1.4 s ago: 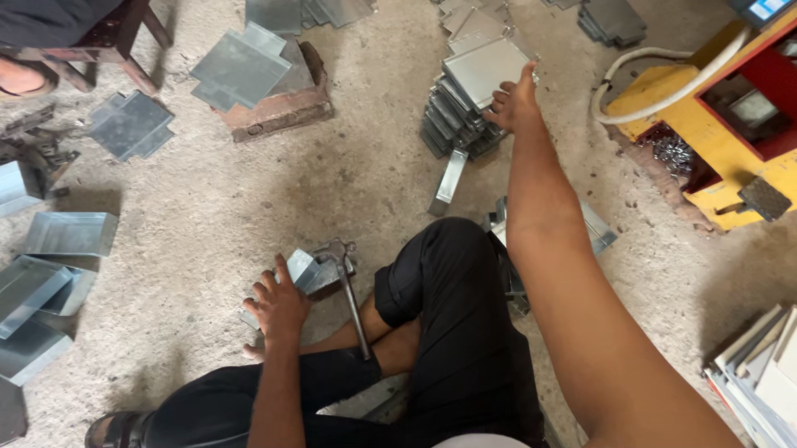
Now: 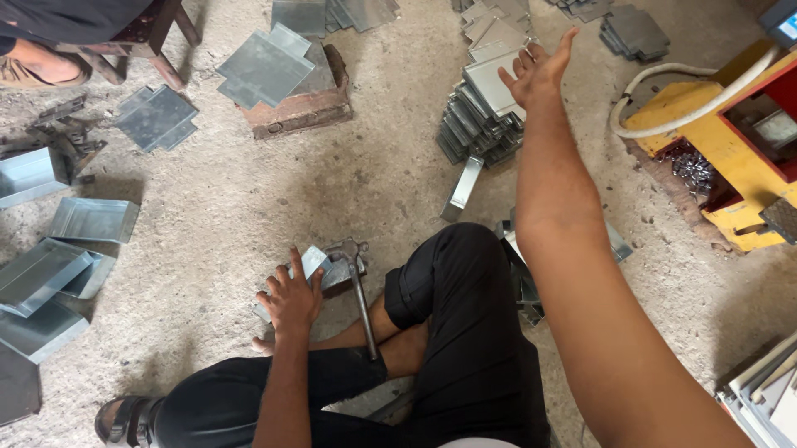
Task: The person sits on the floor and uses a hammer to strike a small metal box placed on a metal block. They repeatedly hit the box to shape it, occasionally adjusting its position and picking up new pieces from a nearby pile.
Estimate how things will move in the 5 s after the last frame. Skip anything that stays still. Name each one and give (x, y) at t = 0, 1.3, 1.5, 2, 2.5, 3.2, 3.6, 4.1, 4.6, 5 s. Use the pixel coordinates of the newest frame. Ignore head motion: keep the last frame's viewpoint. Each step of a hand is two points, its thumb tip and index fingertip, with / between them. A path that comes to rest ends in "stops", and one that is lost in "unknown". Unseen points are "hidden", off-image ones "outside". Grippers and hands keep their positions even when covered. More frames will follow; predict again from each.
ball-peen hammer: (361, 296) (361, 296) (361, 296) (361, 296) (344, 277) (336, 271) (340, 268) (305, 258) (323, 301) (223, 298)
small sheet-metal box: (299, 274) (288, 281) (280, 272) (289, 258) (295, 260) (287, 262) (292, 266) (290, 261) (318, 214) (331, 222)
left hand: (322, 271)/(291, 248) (300, 277)/(295, 250) (301, 278)/(291, 250) (308, 255)/(283, 233) (298, 264)/(288, 232) (283, 247)/(278, 222) (308, 245)/(295, 227) (303, 235)/(298, 245) (291, 231)/(305, 239) (302, 239)/(319, 245)
right hand: (580, 30)/(533, 45) (616, 75)/(567, 84) (711, 54)/(651, 55) (709, 45)/(658, 55) (348, 252)/(348, 245) (352, 270)/(359, 231) (357, 271)/(359, 236) (344, 261)/(348, 233) (359, 297)/(358, 269) (330, 287)/(322, 262)

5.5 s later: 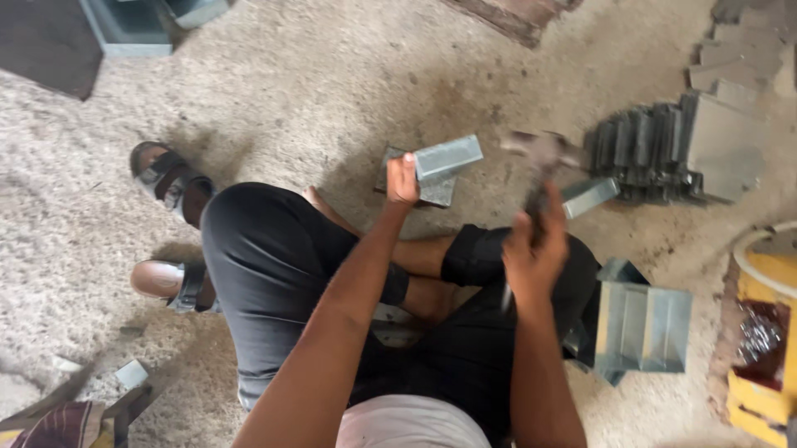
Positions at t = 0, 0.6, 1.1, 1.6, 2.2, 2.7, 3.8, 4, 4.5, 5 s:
ball-peen hammer: (536, 199) (486, 221) (478, 222) (510, 198) (482, 215) (527, 183) (536, 228) (496, 223) (423, 187) (427, 187)
small sheet-metal box: (446, 159) (381, 152) (379, 157) (404, 198) (409, 184) (409, 162) (443, 159) stops
left hand: (412, 158)/(415, 172) (412, 170)/(414, 137) (397, 161)/(418, 126) (403, 175)/(424, 155) (424, 165)/(447, 150) (429, 157)/(429, 145) (413, 167)/(409, 139) (415, 171)/(410, 143) (414, 173)/(415, 155) (414, 170)/(413, 152)
right hand: (516, 214)/(539, 184) (470, 216)/(483, 197) (459, 219)/(476, 198) (486, 217)/(507, 194) (466, 216)/(482, 193) (497, 190)/(513, 170) (512, 239)/(542, 216) (482, 224)/(509, 204) (436, 194)/(443, 164) (446, 188)/(457, 160)

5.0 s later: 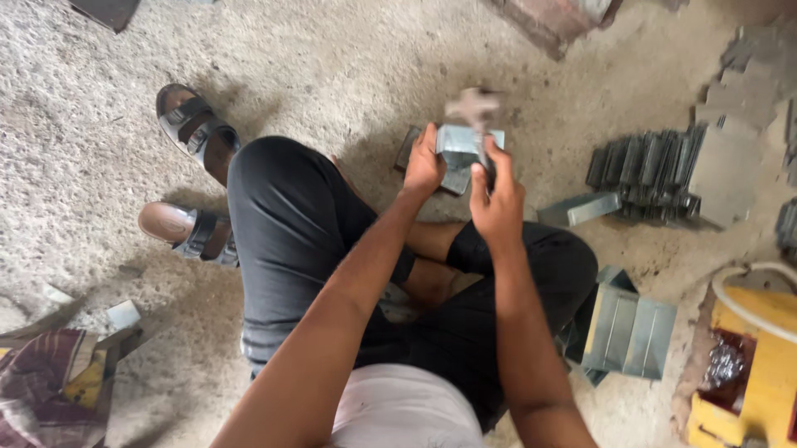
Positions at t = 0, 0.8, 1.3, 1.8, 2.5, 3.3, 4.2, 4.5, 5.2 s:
ball-peen hammer: (482, 144) (507, 192) (496, 187) (491, 208) (528, 191) (613, 251) (509, 219) (495, 218) (483, 193)
small sheet-metal box: (470, 144) (437, 125) (437, 127) (442, 133) (443, 146) (485, 156) (425, 136) (422, 162) (421, 173)
left hand: (436, 155)/(439, 136) (460, 153)/(471, 115) (458, 157)/(473, 120) (439, 143)/(446, 126) (477, 133)/(456, 141) (450, 144)/(455, 155) (453, 155)/(449, 151) (424, 141)/(413, 109) (410, 154)/(411, 127)
right hand: (481, 163)/(496, 138) (496, 206)/(516, 189) (493, 198)/(505, 183) (483, 209)/(500, 199) (516, 208)/(536, 196) (557, 242)/(586, 233) (494, 228)/(514, 211) (483, 227)/(501, 207) (479, 204)/(491, 191)

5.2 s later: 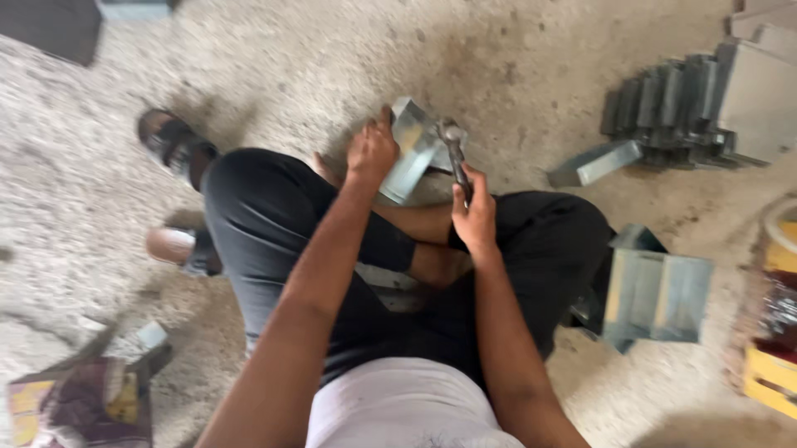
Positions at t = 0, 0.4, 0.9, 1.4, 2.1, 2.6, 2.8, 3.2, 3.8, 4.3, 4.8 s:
ball-peen hammer: (458, 168) (475, 173) (478, 192) (465, 182) (474, 188) (490, 173) (483, 177) (489, 151) (524, 155) (500, 145) (530, 162)
small sheet-metal box: (403, 152) (398, 148) (348, 64) hidden hidden hidden hidden hidden hidden hidden hidden
small sheet-metal box: (635, 295) (635, 295) (635, 295) (635, 295) (667, 274) (410, 137) (421, 144) (415, 146) (416, 121) (419, 117) (440, 112)
left hand: (387, 134)/(383, 105) (383, 140)/(374, 128) (309, 89)/(301, 77) (603, 276)/(643, 249) (626, 242)/(647, 232) (421, 167)/(425, 159) (432, 118)/(432, 86) (418, 124)/(439, 111) (433, 114)/(436, 94) (436, 114)/(436, 101) (417, 130)/(405, 100)
right hand: (456, 181)/(468, 164) (469, 180)/(479, 173) (466, 191)/(481, 185) (448, 186)/(466, 173) (464, 182)/(464, 178) (475, 178)/(487, 161) (471, 183)/(482, 164) (481, 177)/(495, 155) (511, 178)/(534, 154) (490, 162)/(501, 143) (508, 208)/(543, 171)

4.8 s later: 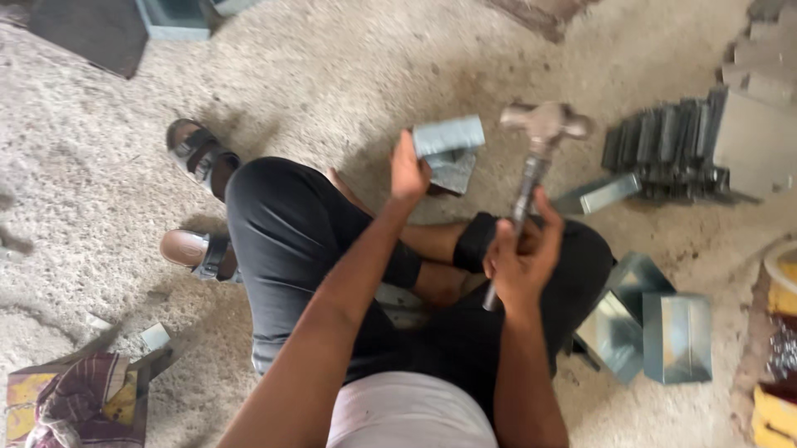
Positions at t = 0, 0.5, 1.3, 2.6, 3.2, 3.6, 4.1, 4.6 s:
ball-peen hammer: (527, 184) (452, 173) (450, 171) (509, 182) (495, 174) (493, 204) (576, 209) (489, 192)
small sheet-metal box: (447, 139) (460, 144) (466, 140) (421, 161) (436, 153) (427, 143) (468, 148) (472, 144)
left hand: (424, 154)/(416, 125) (428, 161)/(426, 139) (430, 165)/(425, 137) (406, 145)/(406, 108) (416, 141)/(423, 102) (449, 172)/(454, 156) (430, 140)/(434, 157) (431, 139)/(435, 157)
right hand: (504, 224)/(538, 194) (449, 206)/(457, 174) (452, 204)/(461, 173) (497, 202)/(521, 183) (485, 204)/(500, 189) (483, 209)/(497, 201) (529, 248)/(579, 236) (479, 237)/(499, 213)

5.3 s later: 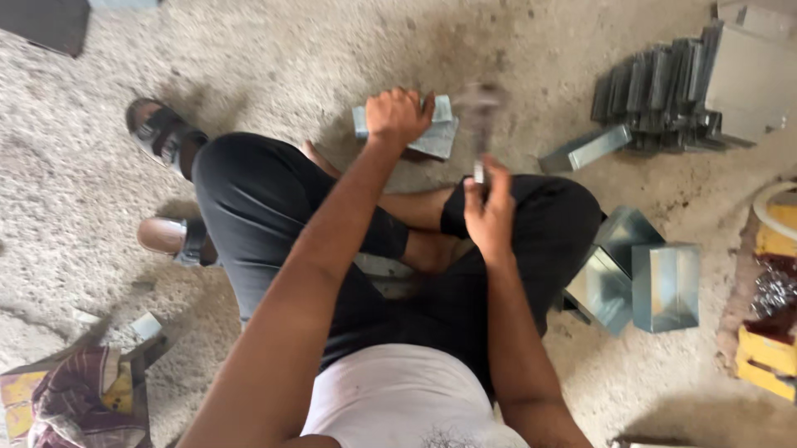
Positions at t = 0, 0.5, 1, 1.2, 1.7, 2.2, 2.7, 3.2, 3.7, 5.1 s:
ball-peen hammer: (481, 147) (468, 174) (471, 174) (493, 158) (470, 177) (585, 157) (493, 135) (482, 195) (444, 123) (446, 159)
small sheet-metal box: (401, 116) (371, 124) (396, 142) (392, 153) (400, 151) (402, 126) (397, 122) (431, 103) (434, 107) (441, 119)
left hand: (438, 102)/(414, 110) (398, 117)/(397, 96) (400, 123)/(409, 95) (397, 134)/(421, 123) (413, 125)/(434, 113) (423, 116)/(425, 103) (419, 117)/(421, 107) (400, 124)/(397, 97) (406, 132)/(403, 109) (409, 133)/(402, 105)
right hand: (471, 181)/(490, 163) (460, 192)/(470, 175) (464, 200)/(480, 179) (475, 201)/(493, 183) (466, 191)/(480, 172) (532, 188)/(567, 175) (483, 173)/(498, 153) (468, 215)/(486, 192) (444, 172)/(460, 138) (443, 191)/(451, 159)

